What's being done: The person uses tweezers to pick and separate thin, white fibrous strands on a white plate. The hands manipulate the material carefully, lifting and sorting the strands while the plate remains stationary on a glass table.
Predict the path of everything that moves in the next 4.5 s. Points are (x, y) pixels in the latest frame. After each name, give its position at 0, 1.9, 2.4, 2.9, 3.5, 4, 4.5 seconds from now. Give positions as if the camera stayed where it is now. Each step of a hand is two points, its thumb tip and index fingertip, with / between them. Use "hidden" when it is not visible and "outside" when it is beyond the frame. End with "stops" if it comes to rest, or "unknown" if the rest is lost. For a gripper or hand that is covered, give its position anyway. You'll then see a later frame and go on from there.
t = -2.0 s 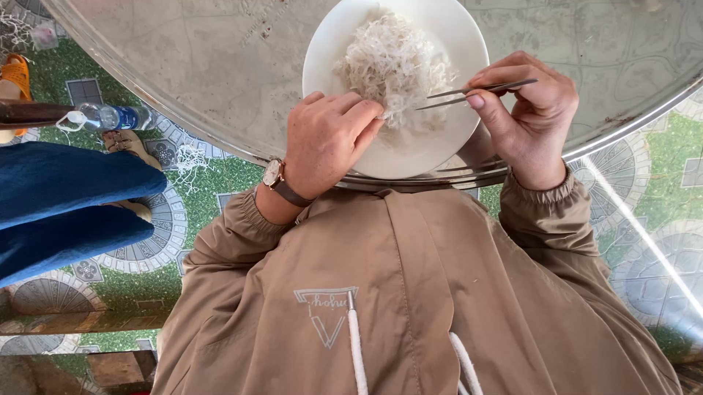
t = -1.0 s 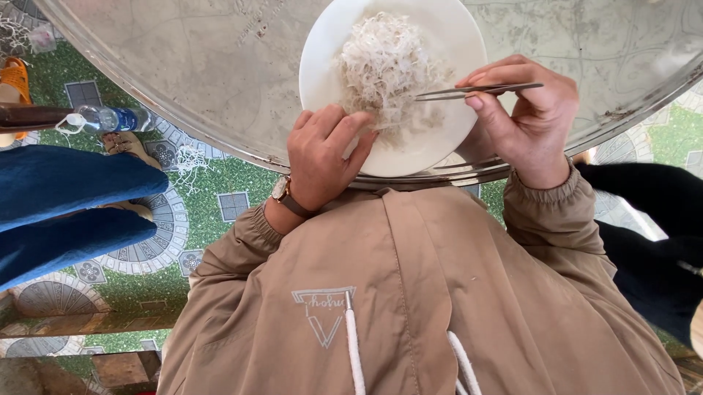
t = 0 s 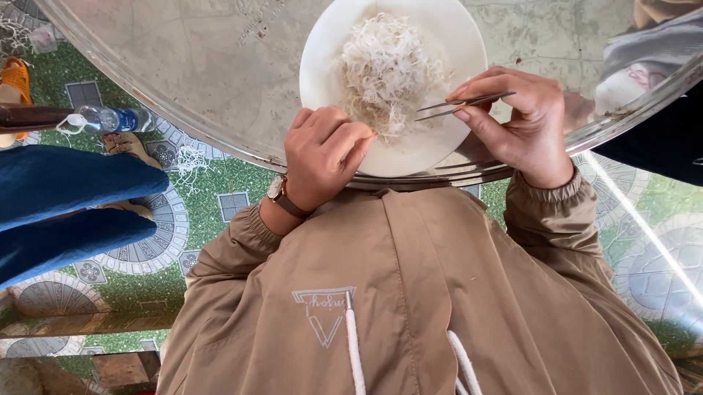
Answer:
metal tweezers: (466, 104) (487, 83) (490, 85) (482, 92) (483, 101) (473, 103) (485, 98)
right hand: (453, 106)/(457, 100) (475, 86)/(485, 76) (478, 86)/(488, 80) (470, 91)/(478, 87) (469, 101)/(480, 99) (459, 109)/(468, 100) (477, 103)/(485, 100)

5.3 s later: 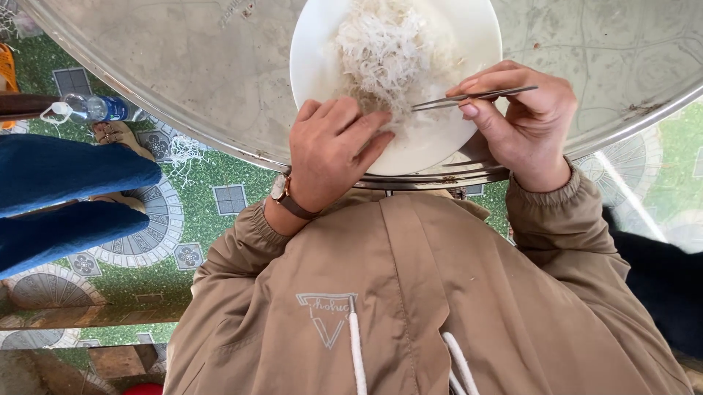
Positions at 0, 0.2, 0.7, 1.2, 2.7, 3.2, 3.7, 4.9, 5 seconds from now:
metal tweezers: (475, 98) (481, 96) (516, 97) (474, 105) (504, 87) (478, 96) (501, 95) (500, 75) (510, 76)
left hand: (393, 123)/(379, 122) (387, 112)/(380, 121) (379, 130)/(377, 118) (388, 109)/(386, 118) (379, 94)/(380, 105) (379, 127)/(370, 116) (402, 115)/(396, 126) (399, 91)/(393, 103) (396, 95)/(391, 109)
right hand: (460, 102)/(468, 93) (469, 102)/(477, 99) (499, 99)/(510, 93) (460, 110)/(471, 103) (491, 93)/(501, 84) (464, 100)/(471, 91) (484, 103)/(489, 93) (483, 84)/(482, 85) (501, 83)/(498, 81)

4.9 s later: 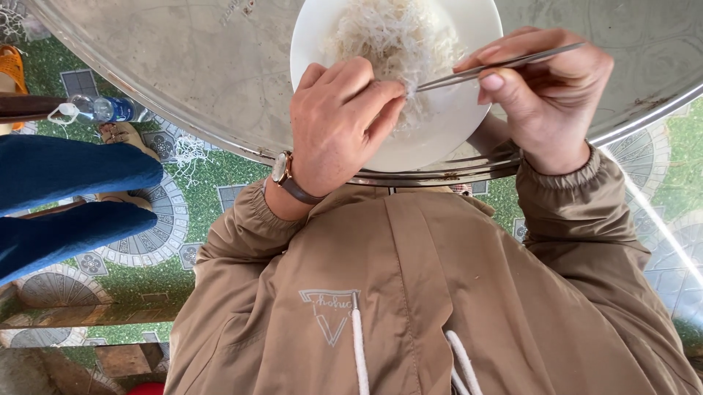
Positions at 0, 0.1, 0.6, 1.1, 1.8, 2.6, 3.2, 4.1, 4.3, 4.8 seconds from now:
metal tweezers: (500, 67) (510, 68) (507, 61) (483, 63) (505, 53) (518, 42) (471, 63) (500, 56) (491, 56) (502, 54)
left hand: (397, 85)/(392, 97) (395, 89)/(390, 103) (364, 101)/(362, 110) (383, 101)/(383, 98) (365, 103)/(371, 97) (379, 87)/(383, 92) (381, 106)/(369, 92) (366, 97)/(361, 84) (367, 99)/(358, 85) (385, 80)/(385, 91)
right hand: (482, 76)/(482, 78) (501, 75)/(498, 74) (495, 67)/(501, 63) (470, 74)/(475, 77) (496, 55)/(499, 46) (519, 43)/(510, 38) (457, 69)/(469, 67) (487, 65)/(494, 52) (476, 62)/(485, 47) (487, 63)/(485, 60)

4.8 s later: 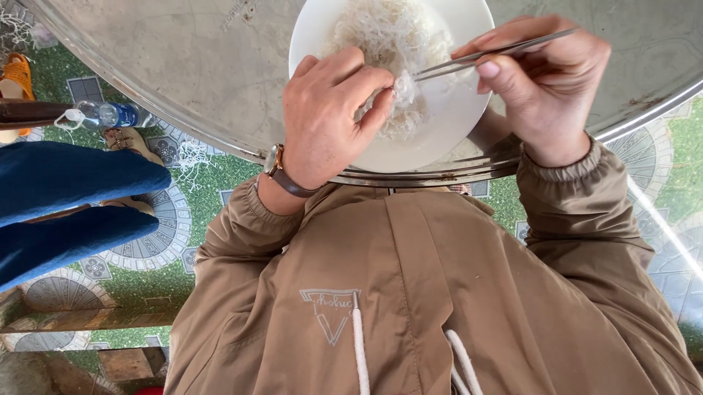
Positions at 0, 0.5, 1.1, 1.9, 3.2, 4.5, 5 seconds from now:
metal tweezers: (494, 54) (484, 70) (478, 52) (448, 63) (482, 57) (518, 56) (486, 88)
left hand: (381, 80)/(381, 92) (367, 85)/(365, 89) (380, 108)/(370, 88) (389, 95)/(383, 81) (365, 91)/(371, 88) (377, 92)/(377, 106) (413, 99)/(401, 98)
right hand: (479, 62)/(479, 61) (467, 80)/(474, 61) (460, 59)/(466, 45) (431, 74)/(436, 57) (471, 61)/(476, 51) (509, 68)/(512, 64) (476, 100)/(479, 82)

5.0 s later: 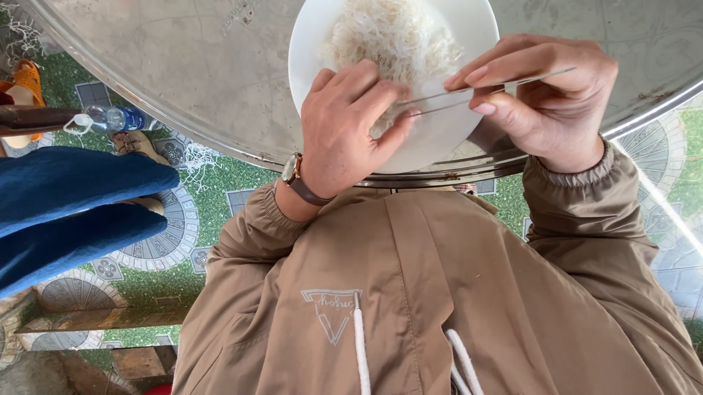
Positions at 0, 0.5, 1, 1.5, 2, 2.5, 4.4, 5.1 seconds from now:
metal tweezers: (483, 90) (487, 68) (483, 65) (475, 67) (477, 66) (497, 54) hidden hidden
clump of white fibrous strands: (387, 50) (386, 65) (387, 63) (385, 63) (386, 63) (386, 64) (387, 60) (387, 57)
left hand: (411, 102)/(399, 101) (365, 107)/(368, 103) (382, 120)/(387, 116) (375, 115)/(376, 114) (378, 111)/(382, 103) (379, 105)/(379, 100) (388, 108)/(381, 99) (376, 112)/(374, 100)
right hand: (474, 102)/(477, 84) (474, 75)/(480, 66) (467, 70)/(475, 60) (461, 69)/(473, 67) (462, 68)/(474, 64) (485, 62)/(512, 81) unknown

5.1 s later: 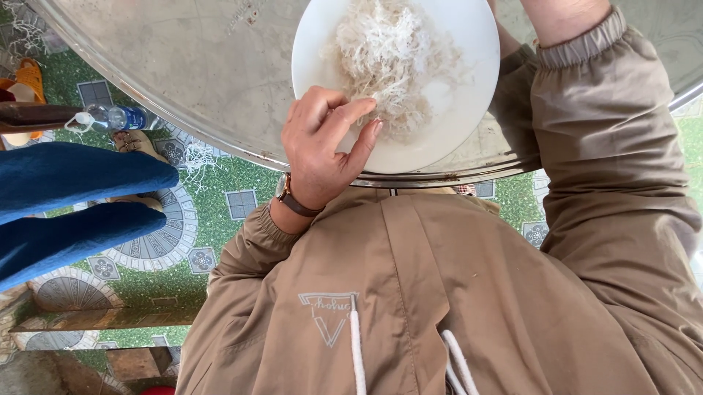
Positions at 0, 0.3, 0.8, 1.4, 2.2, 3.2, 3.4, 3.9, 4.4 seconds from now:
metal tweezers: hidden hidden (489, 33) (503, 48) (501, 46) (481, 61) (495, 57) (496, 73) (499, 73)
left hand: (377, 115)/(376, 103) (370, 116)/(369, 103) (361, 115)/(362, 109) (359, 114)/(361, 101) (359, 120)/(359, 106) (365, 116)/(366, 103) (366, 117)/(366, 103) (370, 116)/(369, 104) (381, 115)/(380, 103)

